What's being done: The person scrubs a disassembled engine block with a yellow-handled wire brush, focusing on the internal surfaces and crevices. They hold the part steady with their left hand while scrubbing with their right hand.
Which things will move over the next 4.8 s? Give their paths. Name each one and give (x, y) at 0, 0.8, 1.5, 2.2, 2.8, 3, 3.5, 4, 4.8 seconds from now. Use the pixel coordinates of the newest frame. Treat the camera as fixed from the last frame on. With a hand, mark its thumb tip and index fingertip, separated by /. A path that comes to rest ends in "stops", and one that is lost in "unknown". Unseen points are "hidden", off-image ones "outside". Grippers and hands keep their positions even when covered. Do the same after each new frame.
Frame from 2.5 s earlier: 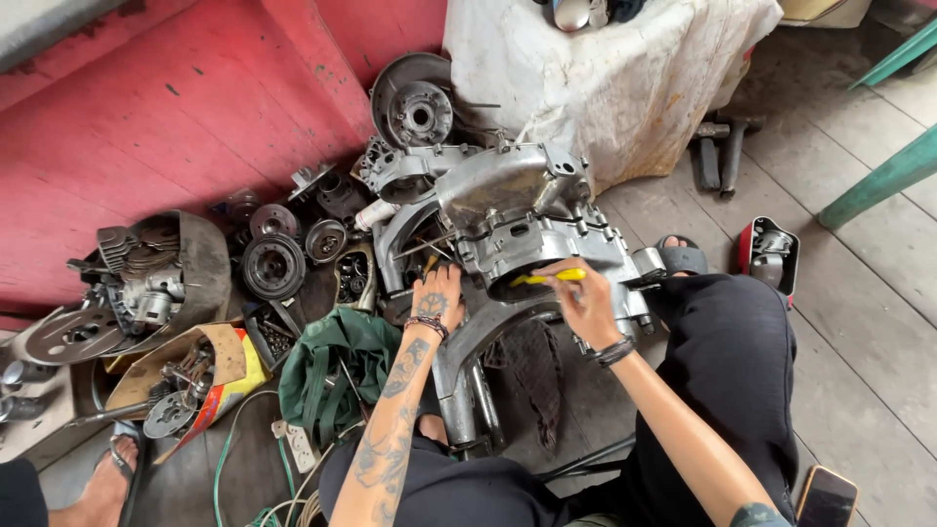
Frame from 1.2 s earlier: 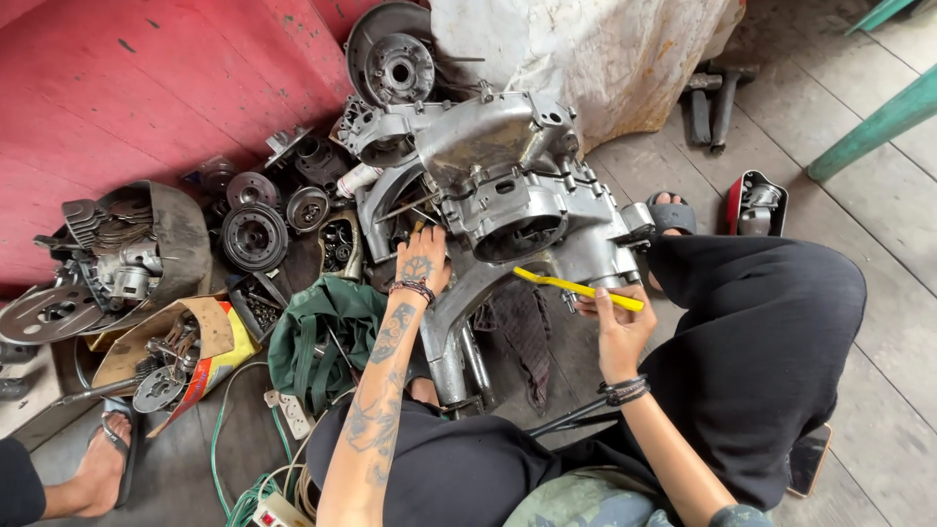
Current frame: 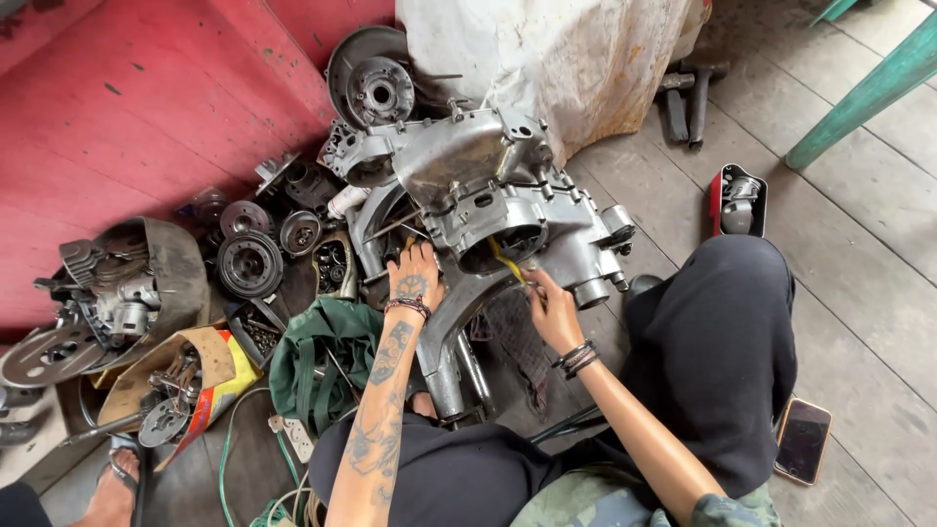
right hand: (531, 286)/(521, 272) (539, 271)/(532, 274) (540, 275)/(526, 289) (527, 267)/(512, 279) (527, 265)/(512, 279) (530, 266)/(514, 278) (528, 273)/(514, 289) (538, 281)/(524, 297) (522, 270)/(517, 275)

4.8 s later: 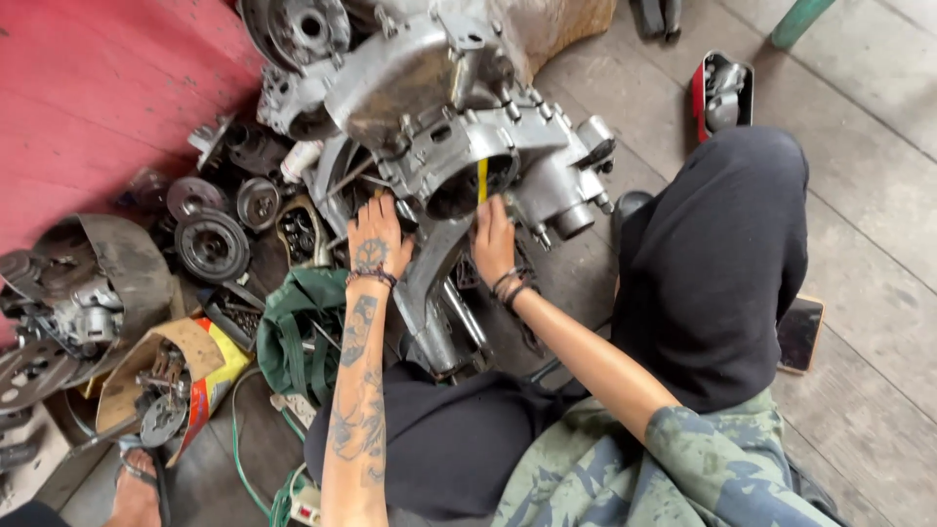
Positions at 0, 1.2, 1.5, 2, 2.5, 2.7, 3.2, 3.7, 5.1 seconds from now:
yellow-handled wire brush: (483, 198) (483, 201) (482, 203) (479, 230) (493, 217) (481, 231) (482, 202) (487, 217) (483, 229)
left hand: (409, 238)/(389, 201) (408, 239)/(388, 200) (409, 238)/(389, 203) (408, 241)/(387, 204) (407, 242)/(386, 208) (408, 240)/(387, 203) (407, 239)/(384, 202) (406, 242)/(385, 201) (396, 222)/(393, 208)
right hand: (483, 206)/(480, 212) (487, 207)/(478, 228) (484, 210)/(479, 229) (482, 228)/(475, 250) (495, 211)/(489, 230) (473, 216)/(476, 236) (484, 206)/(484, 200) (490, 219)/(488, 223) (477, 207)/(462, 209)

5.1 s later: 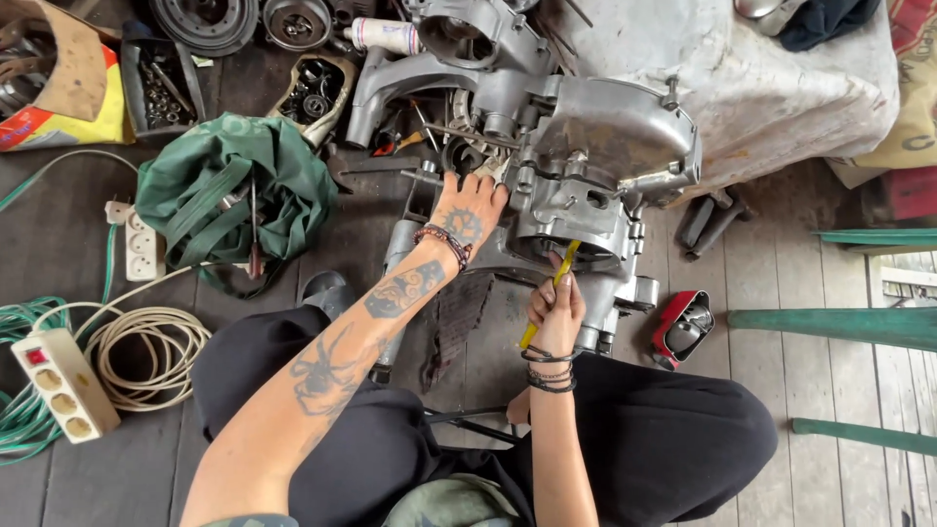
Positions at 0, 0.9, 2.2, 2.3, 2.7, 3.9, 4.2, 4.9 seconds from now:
yellow-handled wire brush: (552, 291) (548, 285) (574, 262) (572, 265) (563, 269) (559, 272) (568, 266) (576, 310)
left hand: (485, 200)/(497, 189) (487, 197)/(496, 188) (488, 198)/(498, 190) (487, 196)/(496, 188) (483, 197)/(495, 184) (473, 204)/(498, 179) (472, 209)/(498, 182) (469, 215)/(497, 182)
right hand: (568, 273)/(553, 259) (562, 266)/(550, 247) (576, 263)/(573, 256) (575, 270)/(570, 263) (569, 269)/(564, 267) (565, 280)/(560, 273) (571, 274)/(568, 268) (579, 323)/(575, 310)

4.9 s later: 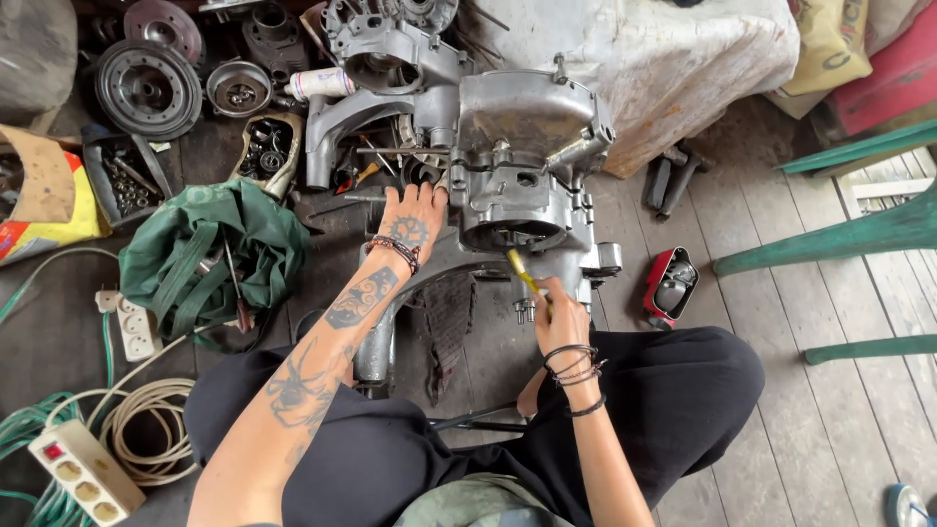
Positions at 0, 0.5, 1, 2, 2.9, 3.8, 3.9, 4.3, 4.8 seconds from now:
yellow-handled wire brush: (534, 288) (520, 256) (512, 278) (522, 278) (524, 284) (514, 269) (513, 278) (510, 274) (504, 283)
right hand: (540, 299)/(535, 289) (524, 260)/(521, 256) (518, 251)/(509, 250) (529, 254)/(519, 246) (528, 264)/(528, 252) (522, 245)/(521, 229) (527, 259)/(522, 243) (518, 255)/(517, 242) (509, 255)/(505, 262)

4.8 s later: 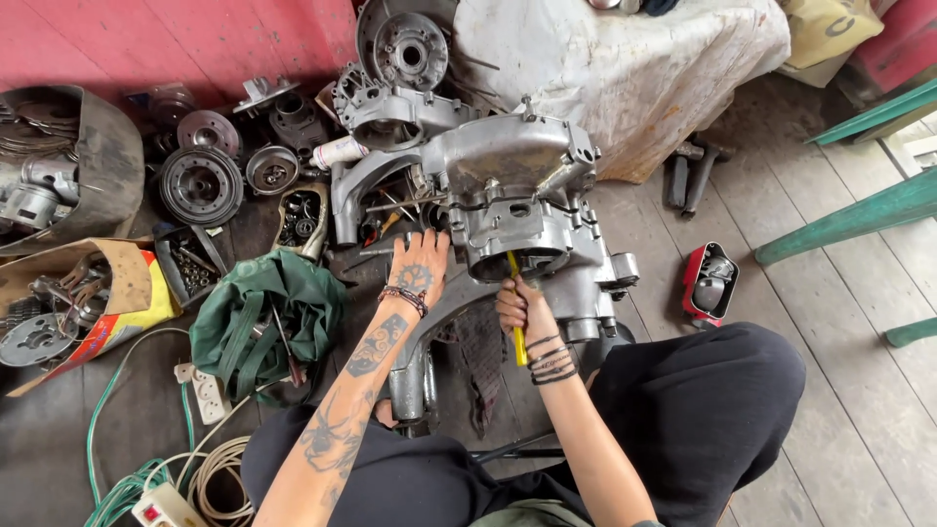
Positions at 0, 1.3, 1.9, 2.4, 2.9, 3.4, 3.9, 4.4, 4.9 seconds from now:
yellow-handled wire brush: (517, 303) (533, 356) (515, 296) (502, 302) (490, 311) (534, 334) (579, 289) (589, 287) (482, 346)
left hand: (436, 274)/(441, 231) (436, 277)/(441, 234) (435, 278)/(439, 234) (435, 280)/(439, 235) (435, 279)/(437, 236) (435, 279)/(438, 234) (409, 287)/(411, 228) (407, 290)/(408, 234) (401, 306)/(403, 248)
right hand: (517, 276)/(513, 284) (532, 327)/(517, 334) (519, 299)/(519, 298) (507, 302)/(503, 300) (493, 309)/(488, 302) (534, 340)/(530, 323) (561, 293)/(566, 289) (566, 288)/(576, 284) (473, 338)/(477, 339)

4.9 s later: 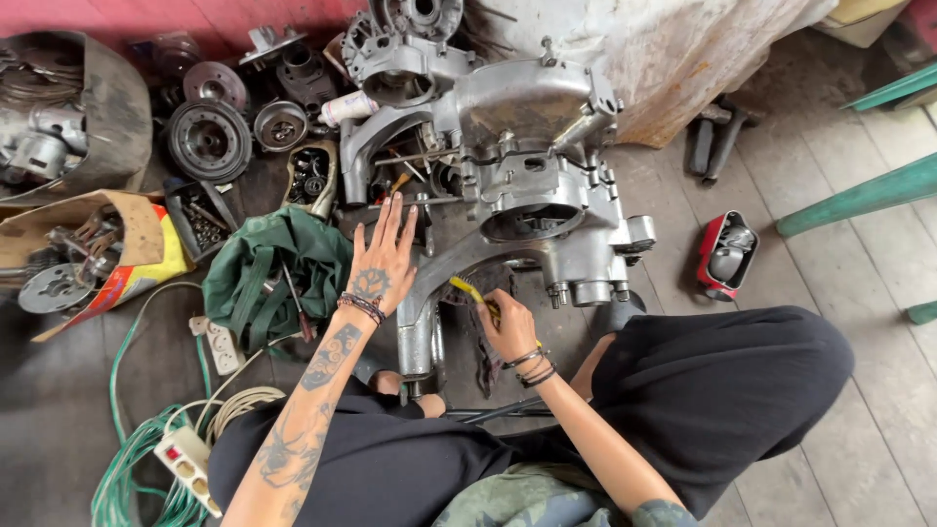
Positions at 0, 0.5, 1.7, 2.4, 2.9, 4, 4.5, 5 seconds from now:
yellow-handled wire brush: (490, 312) (451, 316) (462, 277) (435, 276) (438, 234) (432, 254) (450, 258) (448, 251)
left hand: (410, 267)/(413, 205) (410, 330)/(395, 277) (372, 302)/(393, 280) (357, 302)/(375, 273) (372, 304)/(379, 280) (380, 311)/(379, 283) stops
right hand: (481, 304)/(486, 305) (454, 318)/(451, 313) (455, 281)/(457, 271) (429, 277)/(425, 272) (438, 237)/(434, 230) (430, 255)/(429, 250) (454, 255)/(456, 257) (438, 244)/(440, 251)

